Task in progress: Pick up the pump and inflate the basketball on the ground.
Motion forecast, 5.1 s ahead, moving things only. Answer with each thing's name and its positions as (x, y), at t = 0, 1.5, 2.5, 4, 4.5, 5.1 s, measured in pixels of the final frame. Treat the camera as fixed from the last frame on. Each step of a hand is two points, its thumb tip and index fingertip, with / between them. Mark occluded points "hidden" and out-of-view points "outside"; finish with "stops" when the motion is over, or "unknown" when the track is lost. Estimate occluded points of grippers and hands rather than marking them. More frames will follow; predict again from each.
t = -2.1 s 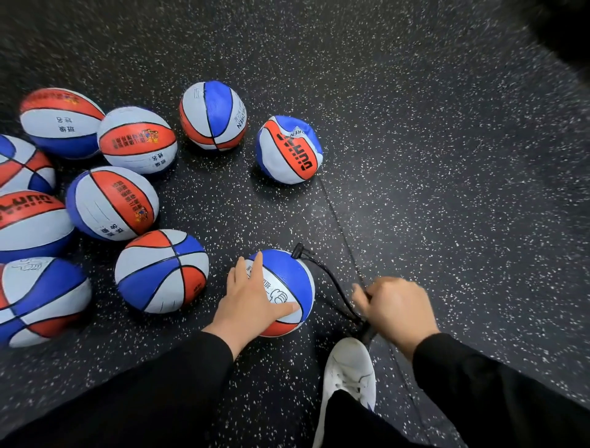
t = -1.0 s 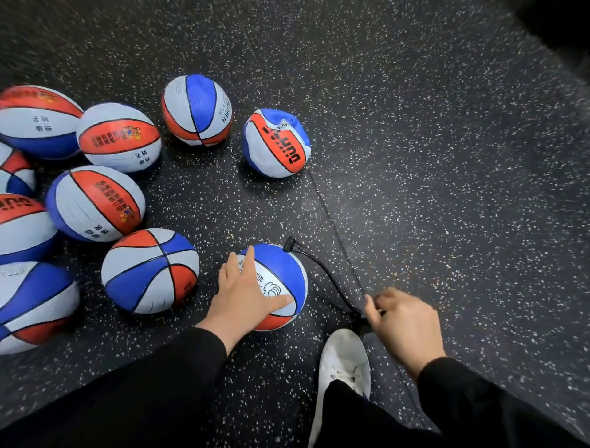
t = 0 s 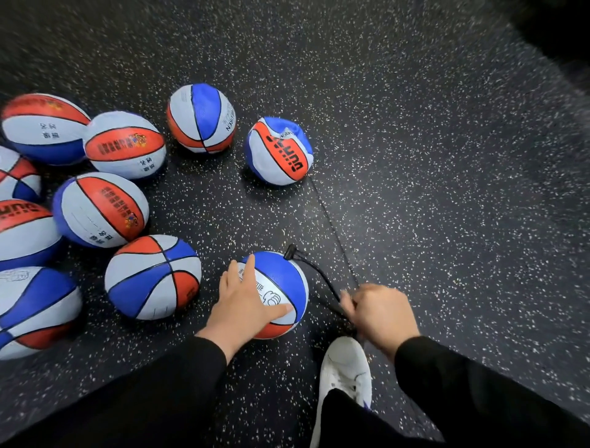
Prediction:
red, white and blue basketball: (268, 295) (269, 293) (266, 295) (270, 307) (266, 304) (260, 302)
black air pump with hose: (360, 323) (371, 320) (372, 330) stops
left hand: (290, 304)/(247, 252) (291, 299)/(249, 247) (286, 307)/(248, 252) (298, 274)/(292, 262) (282, 282)/(274, 254) (215, 284)/(229, 294)
right hand: (341, 293)/(366, 316) (363, 266)/(395, 295) (306, 251)/(319, 260) (290, 266)/(300, 268) (292, 255)/(290, 255) (277, 268)/(278, 269)

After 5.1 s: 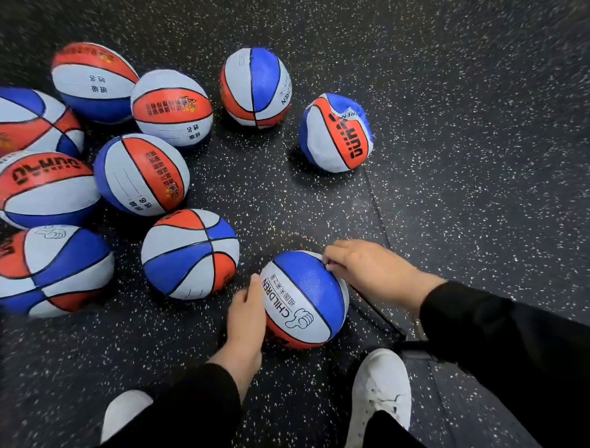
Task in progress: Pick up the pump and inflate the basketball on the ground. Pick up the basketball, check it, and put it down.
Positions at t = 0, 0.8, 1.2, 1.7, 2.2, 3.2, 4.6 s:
red, white and blue basketball: (303, 299) outside hidden hidden hidden hidden hidden
right hand: (328, 265)/(327, 266) outside/(168, 7) unknown

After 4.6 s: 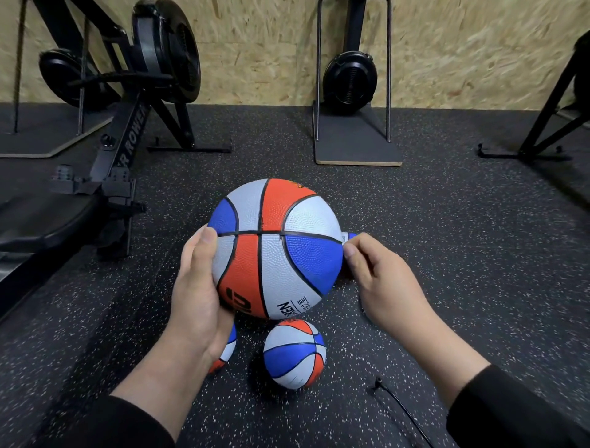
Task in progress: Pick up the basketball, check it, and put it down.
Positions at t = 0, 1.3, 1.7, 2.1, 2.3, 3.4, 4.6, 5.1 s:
red, white and blue basketball: (275, 249) (276, 261) (283, 268) (265, 262) (255, 261) (198, 381) (221, 401) (241, 393)
small metal inflation needle: (344, 244) (343, 254) (347, 259) (362, 248) (351, 231) hidden hidden hidden
left hand: (216, 224)/(225, 225) (209, 231)/(255, 234) (225, 234)/(264, 243) (208, 232)/(254, 241) (197, 237)/(242, 244) (195, 353)/(191, 365) (227, 373)/(222, 350) (327, 314)/(322, 294)
right hand: (346, 247)/(345, 266) (344, 255)/(350, 277) (348, 257)/(360, 286) (367, 249)/(363, 274) (365, 231)/(341, 242) (241, 353)/(236, 370) (270, 351)/(273, 369) (371, 292)/(370, 302)

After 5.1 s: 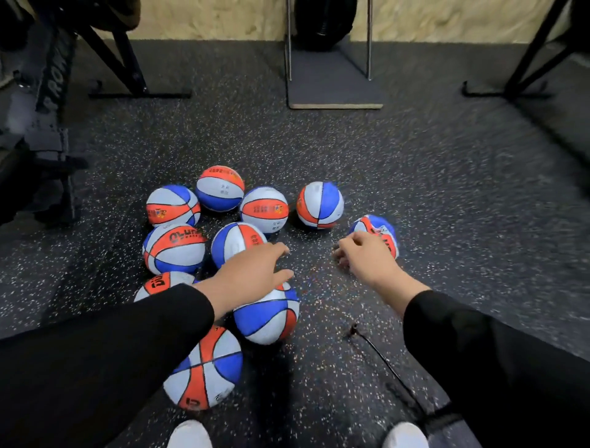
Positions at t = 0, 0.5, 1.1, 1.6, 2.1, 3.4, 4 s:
deflated red, white and blue basketball: (376, 236) (376, 236) (372, 240) (343, 171) (220, 169) (246, 173) (232, 181)
small metal inflation needle: hidden hidden (389, 233) (380, 159) (318, 156) hidden hidden
left hand: (292, 269)/(288, 247) (354, 243)/(340, 229) (369, 221)/(349, 237) (330, 138)/(309, 170) (139, 146)/(191, 168) (190, 173)/(187, 138) (241, 226)/(142, 121)
right hand: (341, 242)/(341, 253) (400, 227)/(396, 236) (395, 235)/(387, 240) (383, 167)/(369, 172) (329, 163)/(295, 170) (340, 144)/(307, 138) (320, 157)/(303, 171)

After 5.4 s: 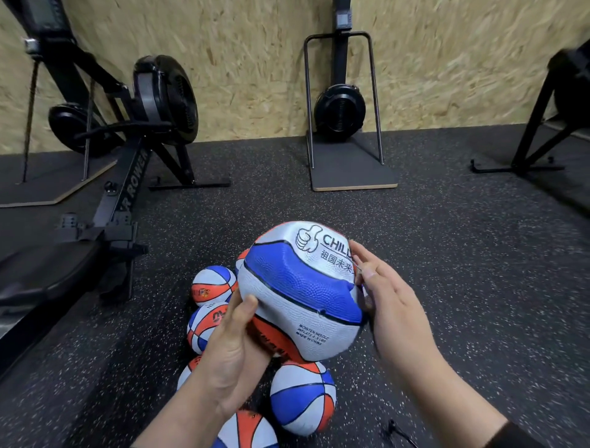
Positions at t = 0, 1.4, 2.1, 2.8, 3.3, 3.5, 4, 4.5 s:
deflated red, white and blue basketball: (301, 290) (291, 302) (285, 291) (281, 267) (274, 266) (269, 266) (271, 255) (286, 250)
small metal inflation needle: (358, 265) (325, 293) (327, 296) (333, 283) (337, 278) (333, 276) (334, 281) hidden
left hand: (272, 295)/(275, 273) (261, 282)/(273, 291) (268, 277)/(250, 279) (278, 289)/(231, 264) (265, 277)/(213, 259) (264, 273)/(214, 260) (267, 286)/(211, 248) (290, 292)/(231, 249)
right hand: (363, 265)/(341, 274) (335, 292)/(346, 315) (334, 295)/(353, 317) (339, 280)/(357, 314) (332, 289)/(336, 285) (337, 288)/(340, 287) (341, 283)/(357, 311) (347, 274)/(352, 311)

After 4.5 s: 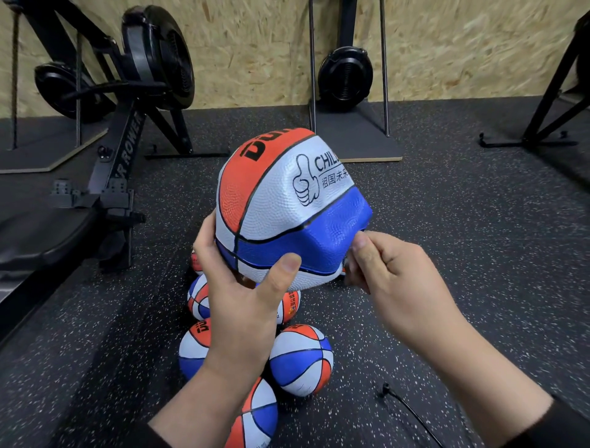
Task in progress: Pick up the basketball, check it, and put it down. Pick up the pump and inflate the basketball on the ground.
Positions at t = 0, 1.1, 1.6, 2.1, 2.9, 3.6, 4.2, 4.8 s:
deflated red, white and blue basketball: (290, 209) (290, 225) (297, 243) (334, 284) (362, 380) (381, 389) (399, 406) (391, 400)
black air pump with hose: (412, 415) (412, 415) (412, 415) (412, 415) (412, 415) (492, 383) (518, 384) (499, 383)
small metal inflation needle: hidden (347, 248) (416, 377) stops
left hand: (293, 252)/(230, 207) (283, 245)/(235, 215) (263, 241)/(245, 234) (348, 316)/(298, 233) (379, 395)/(340, 349) (398, 405)/(363, 354) (421, 414)/(386, 375) (411, 409)/(379, 367)
right hand: (356, 236)/(358, 275) (350, 245)/(358, 258) (334, 267)/(353, 217) (350, 301)/(366, 247) (399, 355)/(409, 369) (411, 374)/(408, 382) (424, 370)/(425, 367) (414, 368)/(417, 363)

